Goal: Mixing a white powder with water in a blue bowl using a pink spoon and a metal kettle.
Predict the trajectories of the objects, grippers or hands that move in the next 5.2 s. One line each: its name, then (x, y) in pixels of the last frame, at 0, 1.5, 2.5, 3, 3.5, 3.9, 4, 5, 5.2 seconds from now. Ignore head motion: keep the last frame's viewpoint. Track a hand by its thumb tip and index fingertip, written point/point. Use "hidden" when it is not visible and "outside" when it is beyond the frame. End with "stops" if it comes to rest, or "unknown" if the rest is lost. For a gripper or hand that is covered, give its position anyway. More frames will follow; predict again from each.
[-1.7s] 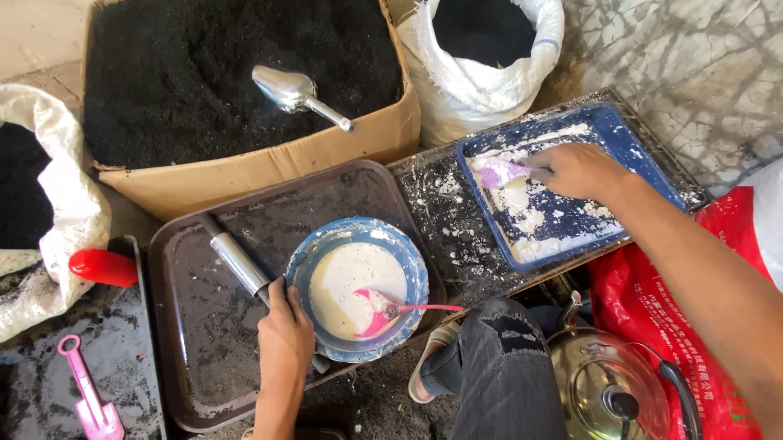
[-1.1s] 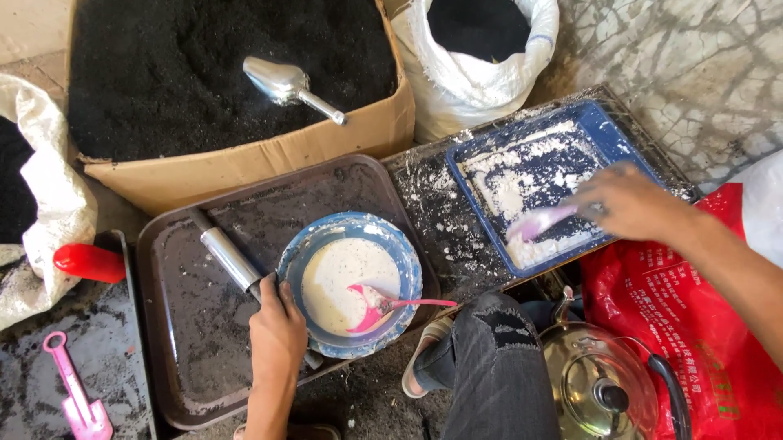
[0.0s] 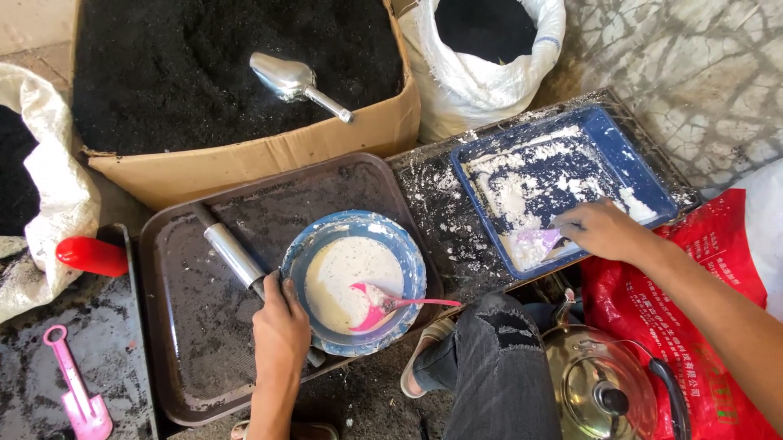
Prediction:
purple plastic rice paddle: (542, 238) (431, 202) (547, 233) stops
pink plastic spoon: (391, 304) (391, 304) (374, 278) (335, 268) (373, 305) (369, 238) (386, 233) (383, 265) (377, 237)
left hand: (288, 286)/(282, 278) (283, 288)/(282, 279) (281, 287)/(280, 279) (274, 282)/(276, 271) (274, 278)/(275, 267) stops
right hand: (558, 229)/(552, 227) (472, 233)/(462, 223) (397, 291)/(392, 283) (348, 278)/(345, 278) (386, 313)/(373, 302) (386, 259)/(376, 258) (399, 259)/(392, 262) (405, 288)/(383, 279) (390, 262)/(372, 245)

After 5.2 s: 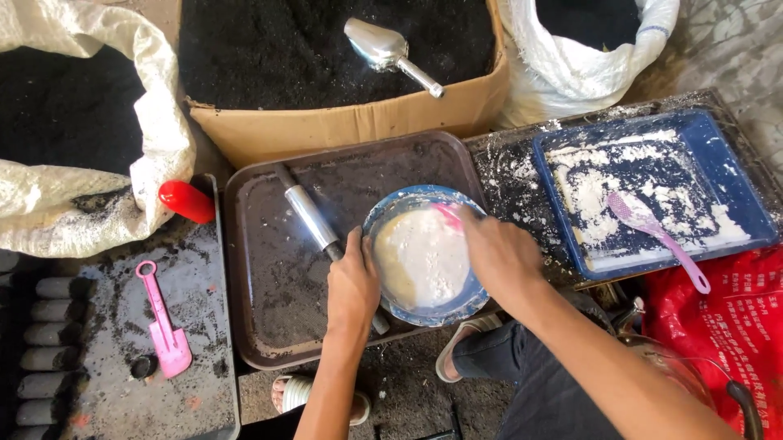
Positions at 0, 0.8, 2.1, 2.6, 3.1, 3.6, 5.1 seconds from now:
pink plastic spoon: (453, 218) (446, 298) (452, 280) (439, 258) (473, 234) (418, 223) (434, 243)
blue mixing bowl: (429, 255) (432, 254) (431, 255) (429, 254) (431, 253) (431, 250) (418, 225)
left hand: (366, 241)/(362, 232) (367, 240)/(363, 230) (365, 240)/(365, 235) (367, 240)/(365, 232) (369, 241)/(366, 235) (368, 241)/(365, 232) (360, 232)/(351, 219)
right hand: (481, 242)/(460, 223) (483, 294)/(456, 287) (494, 277)/(469, 269) (459, 256)/(463, 250) (496, 245)/(501, 250) (434, 235)/(437, 244) (455, 246)/(459, 267)

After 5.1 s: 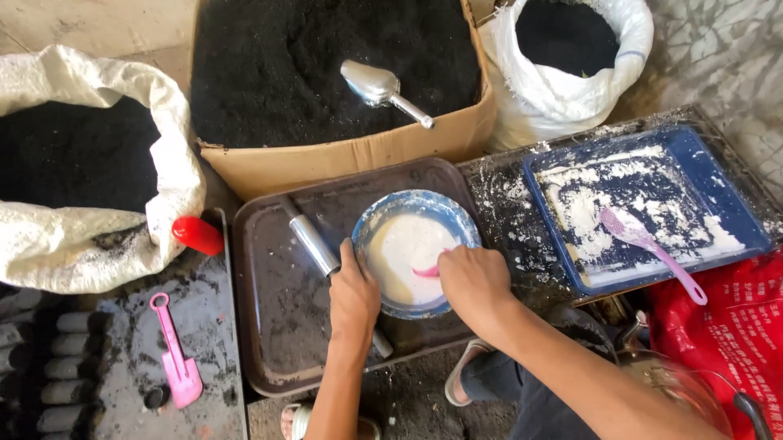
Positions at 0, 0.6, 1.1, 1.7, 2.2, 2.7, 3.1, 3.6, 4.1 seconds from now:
pink plastic spoon: (432, 270) (408, 249) (450, 255) (393, 292) (434, 232) (401, 301) (451, 250) (430, 260) (430, 260)
blue mixing bowl: (416, 253) (412, 267) (414, 275) (408, 264) (405, 264) (409, 272) (410, 265) (408, 265) (415, 265)
left hand: (361, 262)/(353, 250) (355, 246)/(352, 236) (361, 295)/(345, 285) (377, 314)/(356, 304) (358, 285)/(337, 268) (347, 282)/(339, 264) (352, 289)/(346, 283) (360, 295)/(348, 286) (574, 285)/(559, 278)
right hand: (452, 272)/(457, 292) (433, 255)/(432, 264) (467, 284)/(470, 276) (434, 318)/(437, 329) (456, 262)/(450, 250) (438, 313)/(448, 330) (473, 284)/(469, 282) (548, 256)/(554, 232) (686, 254)/(691, 250)

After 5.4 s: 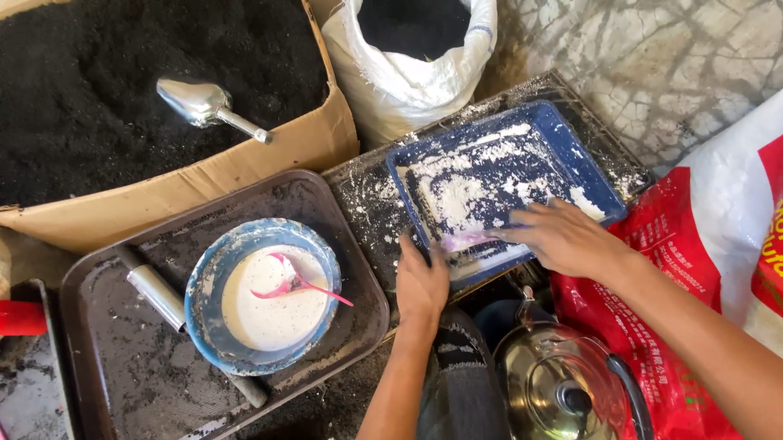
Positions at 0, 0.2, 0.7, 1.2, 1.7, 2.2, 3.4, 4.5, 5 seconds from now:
purple plastic rice paddle: (477, 240) (518, 191) (636, 125) (614, 144) (489, 137) (427, 147) (483, 199) (580, 205) (518, 218)
blue rectangular tray: (504, 194) (500, 199) (473, 134) (460, 140) (505, 173) (494, 170) (478, 163) (490, 171) (474, 174)
left hand: (438, 248)/(412, 236) (437, 253)/(425, 246) (424, 245)/(385, 238) (408, 248)/(386, 237) (425, 253)/(409, 236) (429, 255)/(409, 234) (417, 242)/(416, 243) (421, 245)/(420, 258) (413, 244)/(414, 256)
right hand: (547, 236)/(502, 236) (568, 213)/(536, 195) (592, 159)/(599, 164) (580, 179)/(582, 181) (528, 172)/(513, 160) (483, 176)/(452, 169) (535, 209)/(516, 208) (640, 209)/(609, 192) (562, 228)/(533, 208)

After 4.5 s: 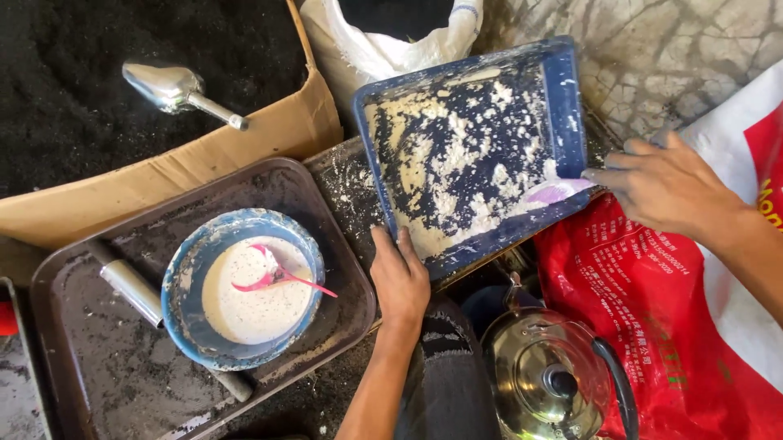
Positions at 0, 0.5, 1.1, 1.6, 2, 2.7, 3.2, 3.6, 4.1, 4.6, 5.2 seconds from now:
purple plastic rice paddle: (565, 191) (503, 205) (451, 240) (459, 236) (468, 195) (275, 266) (508, 148) (427, 150) (397, 154) (434, 210) (441, 221)
blue rectangular tray: (473, 156) (457, 160) (463, 171) (478, 182) (478, 176) stops
left hand: (401, 234)/(401, 248) (394, 233)/(395, 246) (393, 231)/(397, 236) (386, 231)/(393, 231) (394, 265)/(389, 248) outside/(116, 425) (438, 262)/(391, 233) (414, 260)/(384, 226) (416, 263)/(383, 228) (412, 260)/(389, 229) (409, 256)/(389, 228)
right hand: (623, 193)/(593, 177) (545, 214)/(517, 194) (481, 243)/(465, 236) (484, 221)/(471, 228) (497, 190)/(484, 189) (338, 270)/(297, 258) (539, 165)/(528, 156) (455, 150)/(458, 163) (437, 162)/(412, 154) (504, 198)/(457, 206) (508, 205)/(464, 214)

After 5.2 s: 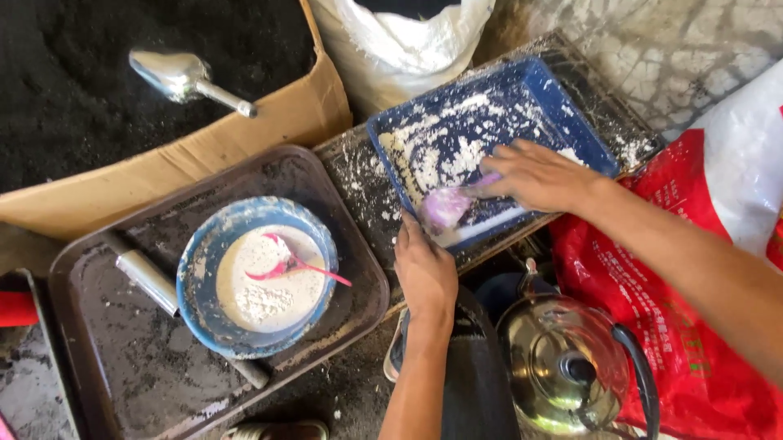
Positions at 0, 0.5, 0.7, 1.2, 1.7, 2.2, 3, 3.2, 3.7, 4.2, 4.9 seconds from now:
purple plastic rice paddle: (456, 202) (512, 118) (487, 157) (451, 126) (416, 153) (570, 153) (461, 206) (466, 165) (483, 182) (461, 211) (430, 177)
right hand: (527, 184)/(480, 194) (557, 151)/(525, 144) (528, 183)/(510, 178) (475, 147)/(474, 146) (454, 161)/(452, 176) (601, 186)/(586, 172) (509, 208)/(494, 213) (510, 183)/(486, 183) (520, 175)/(508, 183) (479, 193)/(473, 195) (467, 155)/(454, 154)

